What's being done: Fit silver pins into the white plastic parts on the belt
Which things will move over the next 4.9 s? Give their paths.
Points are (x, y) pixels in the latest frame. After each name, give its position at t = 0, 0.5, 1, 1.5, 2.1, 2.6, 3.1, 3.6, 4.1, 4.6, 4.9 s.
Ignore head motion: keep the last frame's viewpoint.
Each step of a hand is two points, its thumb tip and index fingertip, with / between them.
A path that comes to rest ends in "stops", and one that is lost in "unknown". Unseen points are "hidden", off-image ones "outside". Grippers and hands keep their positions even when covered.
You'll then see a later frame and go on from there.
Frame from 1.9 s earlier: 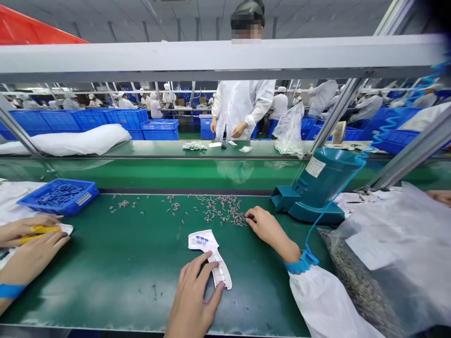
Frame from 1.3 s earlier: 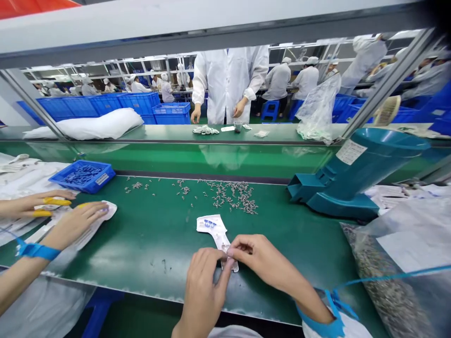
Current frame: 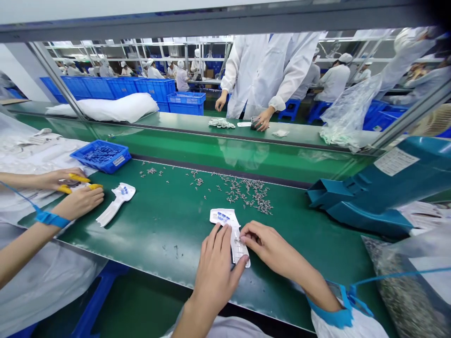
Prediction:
white plastic shell with blue buttons: (232, 233) (233, 231) (235, 234) (232, 228) (331, 168) stops
white plastic shell with blue buttons: (117, 202) (117, 202) (117, 202) (117, 202) (117, 202) (121, 195) (128, 200) (187, 229) (200, 233) (234, 232) (250, 242)
white plastic shell with blue buttons: hidden hidden hidden hidden (93, 201) (93, 201) (106, 198) (126, 215) (156, 213) (177, 218) (177, 218)
left hand: (243, 256)/(234, 229) (244, 257)/(236, 229) (245, 260)/(237, 229) (243, 260)/(237, 227) (239, 256)/(238, 235) (147, 202)/(139, 193) (136, 209)/(131, 201) (182, 231)/(177, 214) (187, 239)/(176, 219) (238, 255)/(233, 232) (253, 266)/(252, 235)

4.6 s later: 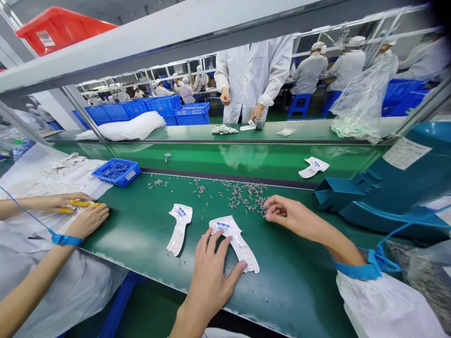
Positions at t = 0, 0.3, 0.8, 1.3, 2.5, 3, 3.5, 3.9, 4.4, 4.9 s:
white plastic shell with blue buttons: (235, 238) (252, 249) (253, 252) (254, 252) (251, 245) (248, 244) (245, 244) (247, 244) (245, 244) (242, 245)
left hand: (238, 263)/(234, 239) (254, 275)/(252, 242) (255, 277)/(251, 242) (256, 277)/(251, 243) (253, 273)/(250, 245) (246, 254)/(247, 243) (243, 245)/(246, 245) (261, 271)/(254, 240) stops
right hand: (268, 216)/(266, 211) (259, 254)/(252, 245) (262, 254)/(251, 248) (256, 244)/(246, 244) (271, 220)/(271, 222) (253, 240)/(257, 252) (246, 238)/(246, 243) (260, 251)/(267, 263) (262, 249)/(261, 255) (258, 249)/(261, 249)

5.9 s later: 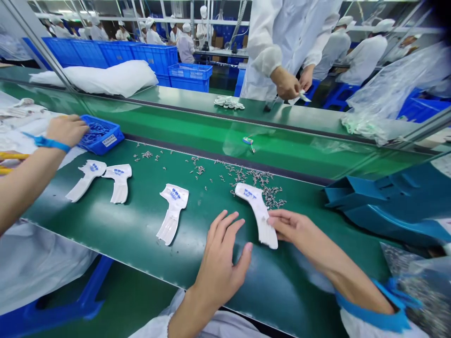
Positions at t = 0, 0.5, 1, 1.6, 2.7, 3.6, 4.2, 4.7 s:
white plastic shell with blue buttons: (259, 212) (327, 199) (418, 181) stops
white plastic shell with blue buttons: (173, 210) (173, 210) (173, 209) (244, 230) (248, 233) (248, 233) (243, 232) (240, 232)
left hand: (246, 246)/(247, 223) (239, 244)/(246, 226) (175, 232)/(175, 220) (249, 245)/(250, 233) (237, 250)/(245, 241) (245, 237)/(249, 235) (247, 259)/(244, 229) (248, 259)/(243, 230)

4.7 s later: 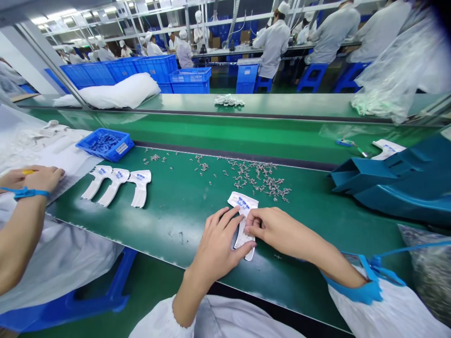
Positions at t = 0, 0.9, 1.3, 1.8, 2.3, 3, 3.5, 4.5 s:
small silver pin: (278, 256) (278, 256) (278, 256) (278, 256) (278, 256) (278, 256) (272, 246) (253, 234)
left hand: (253, 244)/(248, 218) (253, 242)/(249, 217) (251, 241)/(249, 217) (253, 241)/(250, 219) (254, 243)/(249, 218) (252, 242)/(247, 218) (255, 246)/(259, 233) (249, 239)/(253, 243)
right hand: (247, 226)/(251, 233) (250, 225)/(249, 225) (253, 229)/(250, 235) (248, 227)/(249, 237) (249, 225)/(251, 236) (268, 234)/(269, 235) (273, 245)/(270, 248) (251, 231)/(251, 242)

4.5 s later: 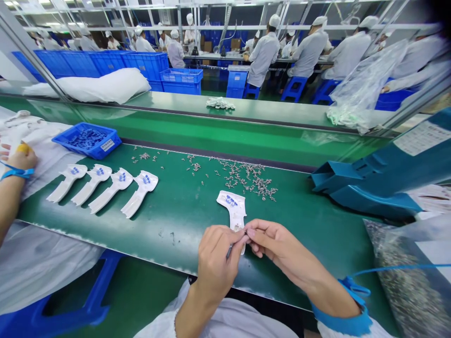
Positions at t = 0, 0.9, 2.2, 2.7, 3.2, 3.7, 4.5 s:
white plastic shell with blue buttons: (235, 213) (234, 212) (334, 152) stops
white plastic shell with blue buttons: (140, 192) (140, 192) (140, 192) (179, 205) (249, 229) stops
white plastic shell with blue buttons: (113, 189) (113, 189) (112, 189) (153, 193) (173, 208) stops
left hand: (241, 235)/(245, 239) (247, 244)/(239, 217) (121, 196)/(103, 187) (169, 214)/(153, 198) (244, 236)/(244, 215) (244, 227)/(249, 219) (261, 259)/(253, 218)
right hand: (244, 228)/(243, 239) (243, 224)/(244, 221) (263, 156)/(262, 154) (273, 192)/(266, 185) (277, 186)/(271, 185) (253, 211)/(245, 208) (257, 233)/(254, 238)

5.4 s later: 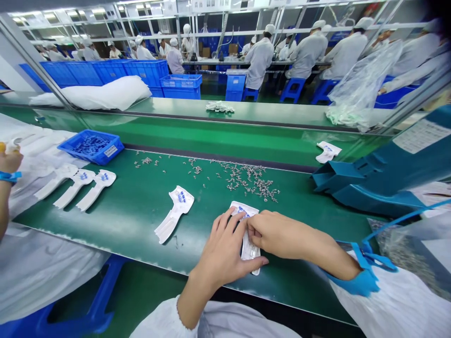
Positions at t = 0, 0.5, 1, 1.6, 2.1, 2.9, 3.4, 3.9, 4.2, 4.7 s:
white plastic shell with blue buttons: (248, 235) (248, 234) (248, 235) (248, 234) (243, 232) (242, 228) (243, 224) (243, 223) (242, 221) (235, 213)
left hand: (267, 265)/(256, 222) (267, 264)/(255, 223) (267, 266)/(254, 222) (270, 266)/(253, 220) (256, 245)/(245, 215) (231, 222)/(233, 224) (261, 252)/(249, 218) (260, 249)/(248, 217) (257, 245)/(249, 218) (246, 232)/(241, 207)
right hand: (255, 233)/(257, 243) (256, 233)/(256, 242) (253, 236)/(260, 244) (249, 230)/(257, 236) (205, 186)/(202, 187) (234, 218)/(234, 222) (248, 228)/(253, 240) (246, 228)/(252, 225) (244, 225)/(245, 231) (240, 217)/(241, 222)

